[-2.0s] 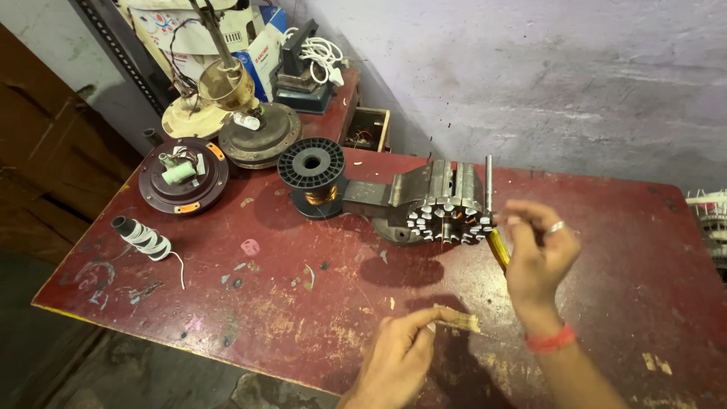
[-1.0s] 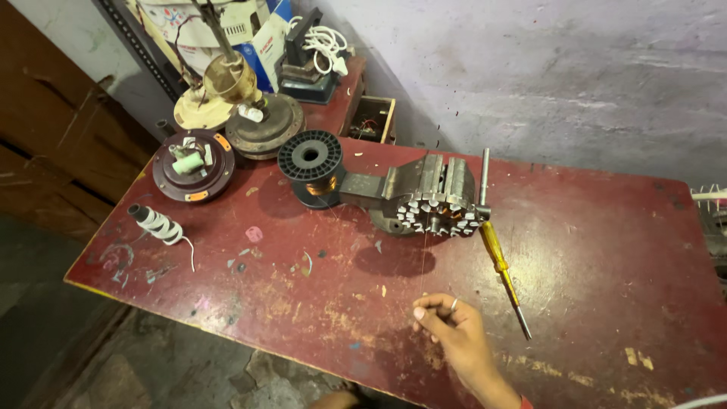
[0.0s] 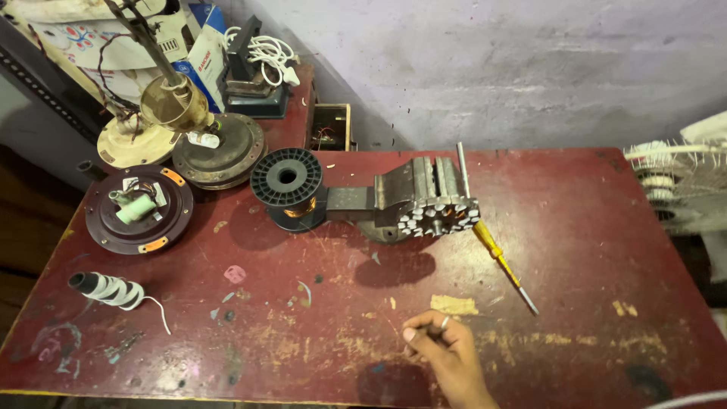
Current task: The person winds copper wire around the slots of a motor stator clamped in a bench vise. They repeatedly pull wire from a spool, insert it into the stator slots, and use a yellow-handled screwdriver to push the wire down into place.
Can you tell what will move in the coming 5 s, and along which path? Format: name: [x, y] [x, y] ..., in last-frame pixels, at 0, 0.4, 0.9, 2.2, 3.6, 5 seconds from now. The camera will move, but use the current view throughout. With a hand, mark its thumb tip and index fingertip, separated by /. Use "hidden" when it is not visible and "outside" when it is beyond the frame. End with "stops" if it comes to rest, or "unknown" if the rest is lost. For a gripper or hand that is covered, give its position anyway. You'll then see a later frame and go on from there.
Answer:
black spool of copper wire: [291, 190] [291, 190] [291, 190] [255, 257] [242, 276] [242, 276]
thin copper wire strand: [403, 331] [413, 345] [422, 313] hidden [449, 267] [448, 220]
left hand: [369, 386]/[376, 389] [379, 379]/[381, 388] [396, 238]/[384, 247] [234, 230]/[234, 222] [439, 286]/[446, 273] [446, 224]/[444, 214]
right hand: [410, 333]/[407, 331] [419, 353]/[419, 350] [440, 357]/[439, 358] [457, 363]/[449, 381] [507, 271]/[491, 245] [462, 216]/[466, 199]

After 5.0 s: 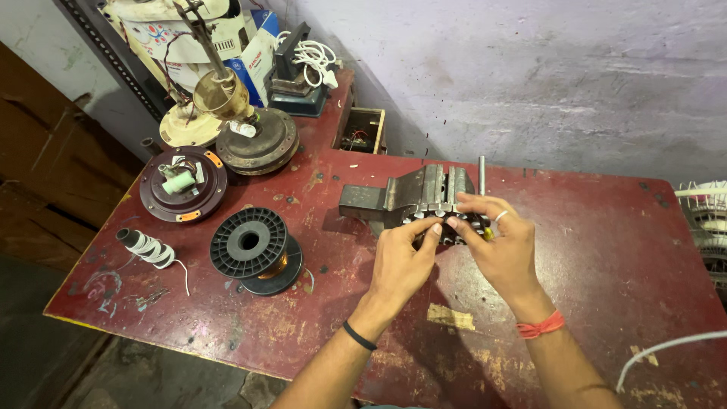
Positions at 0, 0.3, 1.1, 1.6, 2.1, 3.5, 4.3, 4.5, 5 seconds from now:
thin copper wire strand: [440, 224] [438, 227] [433, 225] [427, 233] [426, 255] hidden [436, 221] [437, 220] [435, 212]
left hand: [436, 227]/[438, 218] [435, 224]/[438, 220] [428, 225]/[435, 230] [421, 235]/[430, 238] [419, 264]/[433, 264] [447, 356]/[458, 355] [428, 230]/[432, 214] [431, 228]/[433, 214] [428, 220]/[428, 213]
right hand: [454, 222]/[459, 206] [443, 232]/[444, 206] [441, 230]/[439, 197] [437, 233]/[432, 205] [437, 236]/[434, 210] [436, 236]/[434, 224] [446, 224]/[444, 216] [445, 225]/[443, 218] [452, 194]/[451, 190]

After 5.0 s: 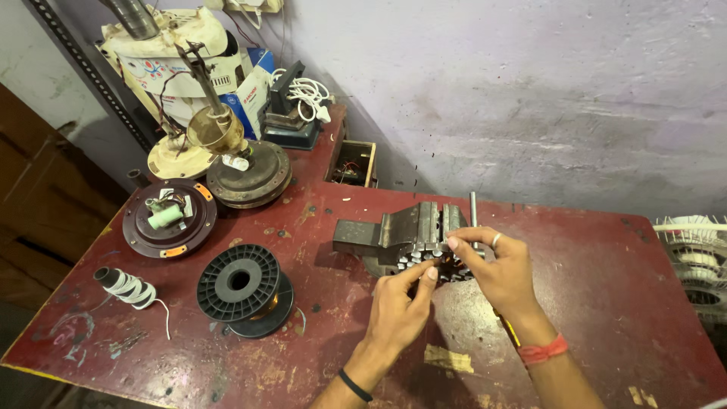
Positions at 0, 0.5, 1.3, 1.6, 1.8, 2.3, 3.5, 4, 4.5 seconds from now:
thin copper wire strand: [440, 261] [435, 275] [421, 311] [419, 313] [418, 311] [421, 303] [436, 301] [438, 316] hidden
left hand: [434, 270]/[433, 261] [423, 284]/[436, 279] [413, 334]/[428, 327] [405, 341]/[422, 335] [398, 340]/[415, 333] [400, 372]/[418, 367] [426, 301]/[441, 300] outside [455, 372]/[471, 366]
right hand: [455, 243]/[454, 238] [454, 241]/[447, 235] [436, 272]/[437, 247] [438, 276]/[435, 249] [437, 276]/[434, 250] [439, 276]/[435, 252] outside [442, 319]/[435, 313] [466, 340]/[446, 331]

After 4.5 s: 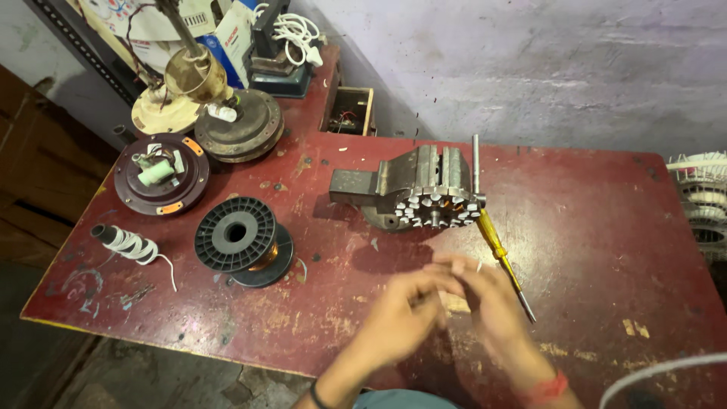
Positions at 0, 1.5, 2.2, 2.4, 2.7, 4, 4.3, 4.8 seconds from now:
thin copper wire strand: hidden [429, 221] [425, 237] [431, 230] hidden [430, 190] [432, 196] [428, 206]
left hand: [447, 296]/[463, 291] [421, 227]/[433, 220] [407, 231]/[422, 226] [428, 234]/[440, 224] [444, 288]/[455, 282] [428, 187]/[429, 201] [430, 197]/[430, 208] [421, 208]/[427, 208]
right hand: [459, 267]/[440, 260] [411, 343]/[397, 338] [417, 317]/[411, 317] [425, 319]/[417, 316] [441, 220]/[441, 199] [443, 196]/[437, 173] [442, 199]/[434, 175] [443, 203]/[434, 176]

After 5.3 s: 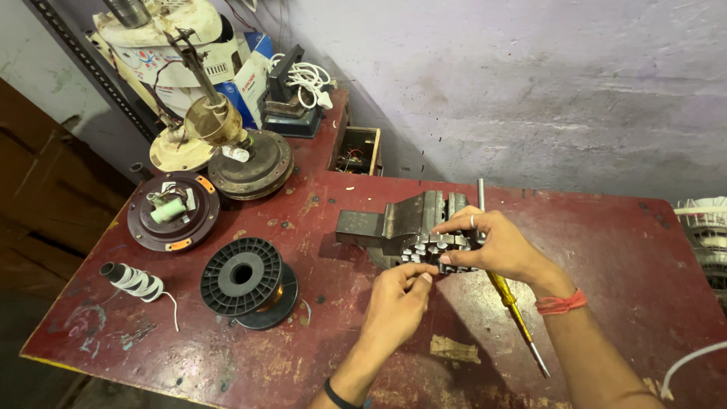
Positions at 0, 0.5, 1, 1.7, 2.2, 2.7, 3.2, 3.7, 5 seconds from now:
thin copper wire strand: [434, 272] [432, 272] [438, 264] [434, 288] [436, 312] [441, 329] hidden hidden [435, 275]
left hand: [427, 276]/[437, 275] [427, 276]/[428, 273] [436, 265]/[442, 275] [427, 299]/[441, 298] [431, 332]/[443, 328] [429, 359]/[446, 351] [426, 393]/[448, 388] [438, 325]/[450, 326] [442, 284]/[450, 299]
right hand: [444, 265]/[434, 234] [454, 252]/[452, 231] [448, 257]/[450, 239] [447, 260]/[448, 238] [445, 258]/[449, 239] [448, 259]/[452, 239] [446, 271]/[448, 253] [454, 266]/[456, 260] [448, 258]/[446, 230]

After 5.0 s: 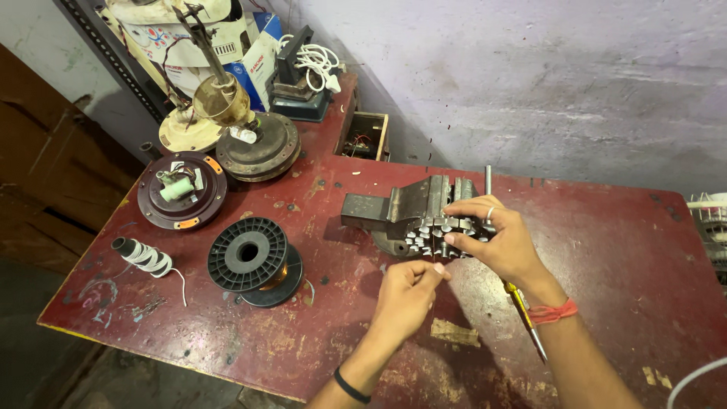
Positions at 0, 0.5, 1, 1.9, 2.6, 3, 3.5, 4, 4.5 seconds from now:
thin copper wire strand: [434, 258] [434, 270] [434, 284] [438, 307] [439, 320] [439, 324] [435, 303] hidden hidden
left hand: [440, 267]/[448, 282] [437, 282]/[446, 298] [432, 309]/[448, 315] [421, 360]/[445, 352] [414, 386]/[439, 377] [415, 399]/[442, 391] [405, 311]/[409, 281] [451, 242]/[449, 211] [450, 247]/[446, 207]
right hand: [447, 241]/[447, 212] [446, 246]/[442, 218] [450, 247]/[444, 219] [452, 242]/[455, 217] [448, 239]/[458, 211] [468, 250]/[471, 239] [432, 366]/[428, 359] [521, 312]/[536, 301] [512, 320]/[529, 313]

